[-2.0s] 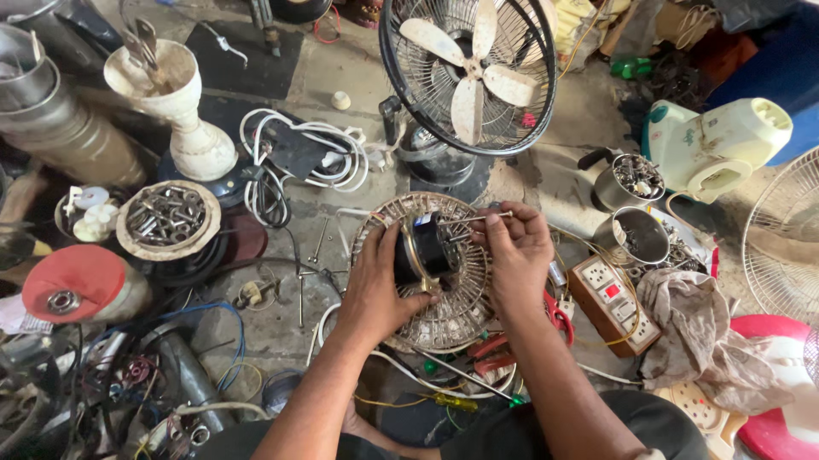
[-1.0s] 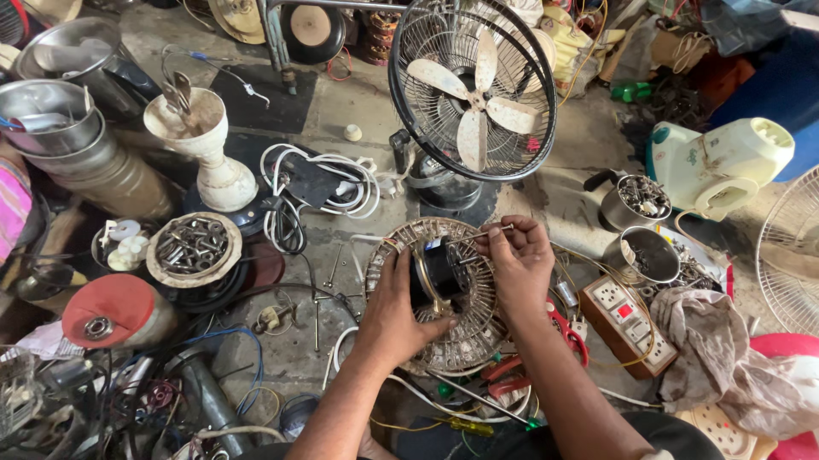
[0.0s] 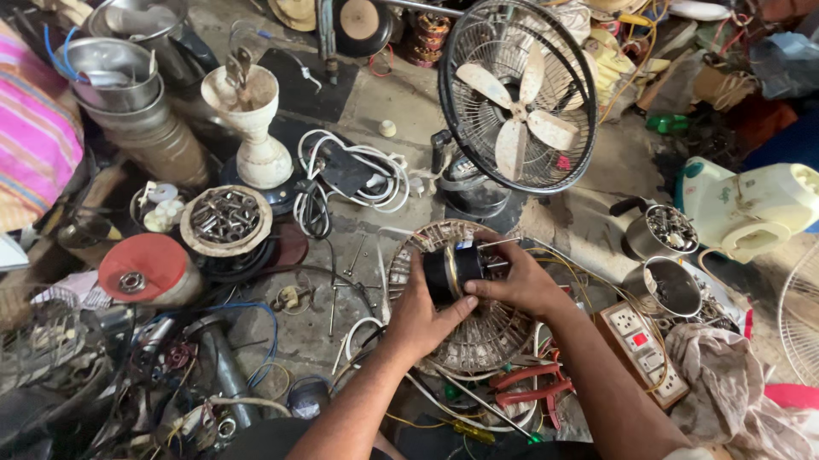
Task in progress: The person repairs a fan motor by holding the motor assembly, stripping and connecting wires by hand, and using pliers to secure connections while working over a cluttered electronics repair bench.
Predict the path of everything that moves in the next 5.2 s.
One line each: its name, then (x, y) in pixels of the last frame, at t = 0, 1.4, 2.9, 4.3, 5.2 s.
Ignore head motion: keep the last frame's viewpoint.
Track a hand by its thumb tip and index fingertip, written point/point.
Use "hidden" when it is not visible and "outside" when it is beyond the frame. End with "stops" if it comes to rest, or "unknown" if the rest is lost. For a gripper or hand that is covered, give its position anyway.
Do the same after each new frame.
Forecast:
black fan motor with white cord: (452, 272) (455, 273) (447, 267) (437, 269) (469, 277)
left hand: (473, 302)/(411, 248) (463, 304)/(411, 247) (458, 301)/(414, 248) (452, 264)/(407, 251) (481, 303)/(442, 249)
right hand: (468, 291)/(478, 233) (497, 249)/(496, 245) (474, 267)/(477, 248) (473, 283)/(465, 246) (529, 253)/(499, 248)

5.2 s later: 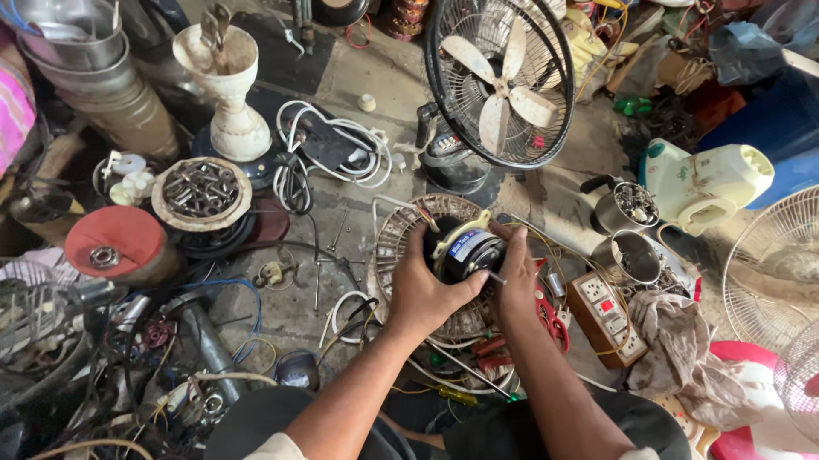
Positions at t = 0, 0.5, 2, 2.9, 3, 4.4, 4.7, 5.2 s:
black fan motor with white cord: (466, 253) (450, 249) (469, 254) (376, 192) (304, 182) (262, 192) (267, 192) (257, 196)
left hand: (482, 276)/(441, 225) (465, 276)/(419, 217) (431, 257)/(448, 259) (388, 220)/(337, 183) (318, 200)/(258, 179) (273, 196)/(225, 189) (277, 198)/(231, 191) (273, 200)/(225, 194)
right hand: (523, 229)/(492, 226) (484, 268)/(474, 295) (512, 246)/(480, 232) (463, 241)/(444, 250) (410, 288)/(402, 291) (371, 321)/(372, 302) (361, 307)/(360, 290) (358, 327)/(350, 310)

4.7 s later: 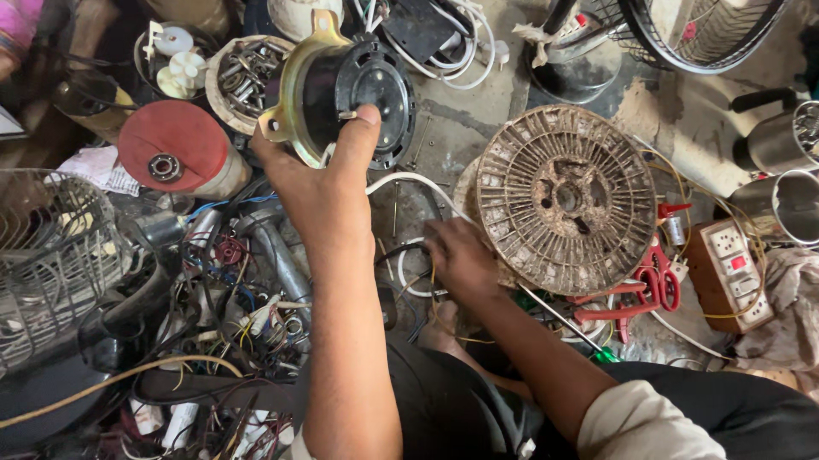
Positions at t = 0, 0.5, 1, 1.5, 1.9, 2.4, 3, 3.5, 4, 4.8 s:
black fan motor with white cord: (346, 102) (333, 107) (318, 107) (340, 113) (363, 111) (403, 113) (542, 182) (537, 175) (536, 172) (542, 169)
left hand: (363, 113)/(297, 95) (356, 116)/(288, 99) (313, 117)/(247, 98) (329, 117)/(283, 93) (369, 117)/(304, 90) (430, 128)/(343, 87) (568, 215)/(502, 140) (563, 215)/(495, 132) stops
right hand: (429, 243)/(428, 224) (422, 264)/(414, 244) (432, 213)/(435, 194) (424, 150)/(428, 135) (421, 149)/(425, 151) (424, 307)/(426, 298) (588, 208)/(593, 194) (580, 198)/(587, 187) (584, 192)/(590, 181) (596, 168)/(599, 145)

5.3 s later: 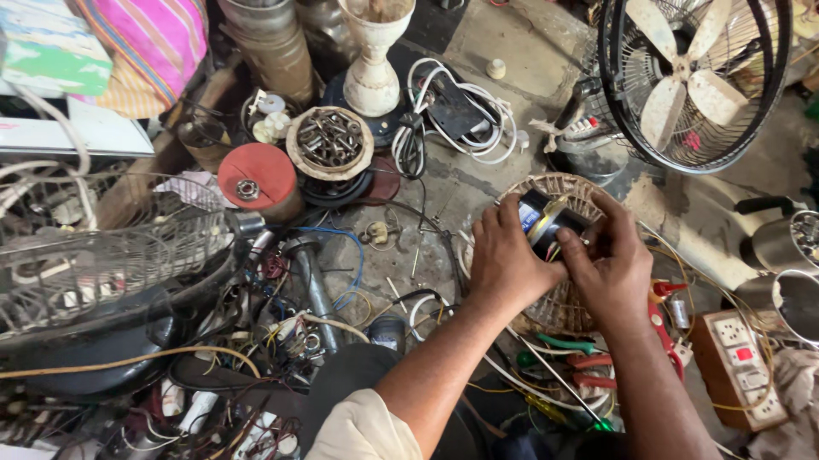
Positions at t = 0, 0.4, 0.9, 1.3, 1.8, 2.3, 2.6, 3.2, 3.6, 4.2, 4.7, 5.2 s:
black fan motor with white cord: (552, 226) (551, 225) (553, 226) (556, 232) (571, 246) (559, 250) (548, 238) (543, 224) (579, 212) stops
long steel bolt: (416, 259) (416, 259) (416, 259) (416, 259) (416, 259) (416, 259) (416, 259) hidden hidden (567, 256) (594, 297) (601, 286)
left hand: (563, 265)/(509, 196) (565, 261)/(510, 198) (564, 267)/(510, 198) (569, 278)/(521, 196) (579, 288)/(546, 205) (583, 278)/(525, 215) (543, 287)/(505, 212) (418, 242)/(415, 246) (516, 231)/(515, 228) (562, 226)/(571, 227) (602, 295)/(602, 285) (591, 272)/(587, 256)
right hand: (563, 235)/(596, 198) (561, 235)/(599, 198) (560, 239)/(592, 201) (598, 234)/(599, 210) (614, 250)/(608, 234) (601, 248)/(596, 234) (574, 239)/(586, 217) (587, 200)/(581, 191) (632, 213)/(629, 204) (581, 284)/(561, 296) (606, 303)/(587, 302) (634, 301)/(620, 310)

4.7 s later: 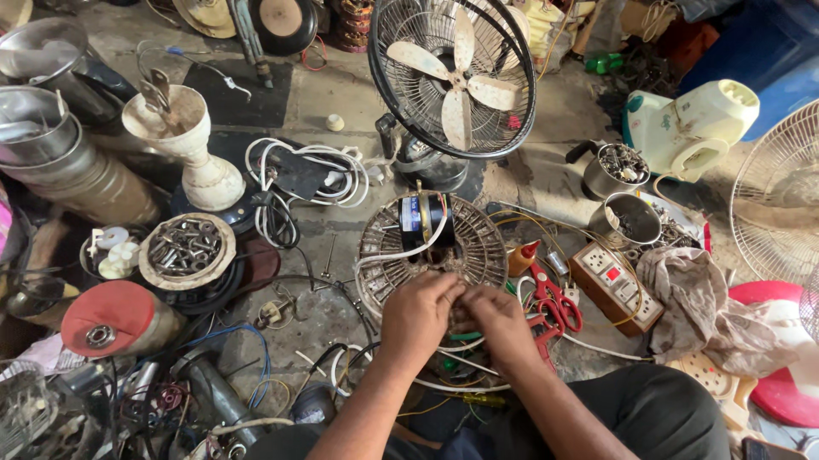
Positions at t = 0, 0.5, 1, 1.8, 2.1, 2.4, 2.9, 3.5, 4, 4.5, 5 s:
black fan motor with white cord: (425, 222) (425, 222) (425, 222) (413, 222) (441, 223) (472, 236) (470, 248) (459, 245) (461, 240) (426, 251) (429, 252)
long steel bolt: (458, 293) (462, 280) (436, 281) (398, 273) (381, 269) (362, 265) (423, 268) (412, 257) hidden hidden hidden
left hand: (458, 290)/(456, 281) (442, 275)/(436, 261) (429, 273)/(440, 271) (408, 260)/(405, 237) (436, 262)/(437, 265) (349, 244)/(369, 249) (433, 263)/(432, 260) (424, 259)/(420, 248) (442, 287)/(420, 234) (429, 269)/(399, 249) (426, 267)/(379, 239)
right hand: (471, 292)/(459, 297) (493, 280)/(488, 292) (466, 297)/(460, 295) (433, 199)/(442, 194) (475, 196)/(447, 201) (504, 220)/(470, 208) (508, 226)/(482, 218) (500, 228)/(477, 223) (500, 227)/(466, 217) (475, 238)/(456, 262) (455, 253)/(463, 253)

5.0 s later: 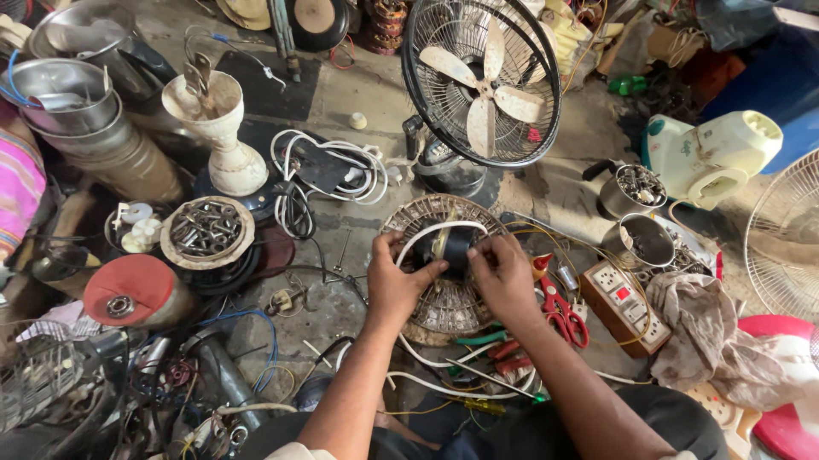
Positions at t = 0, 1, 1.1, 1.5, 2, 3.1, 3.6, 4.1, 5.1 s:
left hand: (443, 264)/(399, 233) (438, 256)/(415, 243) (439, 256)/(415, 244) (439, 256)/(415, 244) (439, 258)/(410, 243) (440, 260)/(399, 219) (474, 272)/(409, 229) (477, 261)/(415, 231) (451, 267)/(422, 224)
right hand: (473, 252)/(480, 253) (482, 255)/(483, 249) (473, 258)/(476, 250) (470, 253)/(474, 248) (477, 255)/(482, 255) (466, 239)/(476, 247) (470, 237)/(483, 244) (468, 249)/(478, 258) (527, 369)/(533, 342)

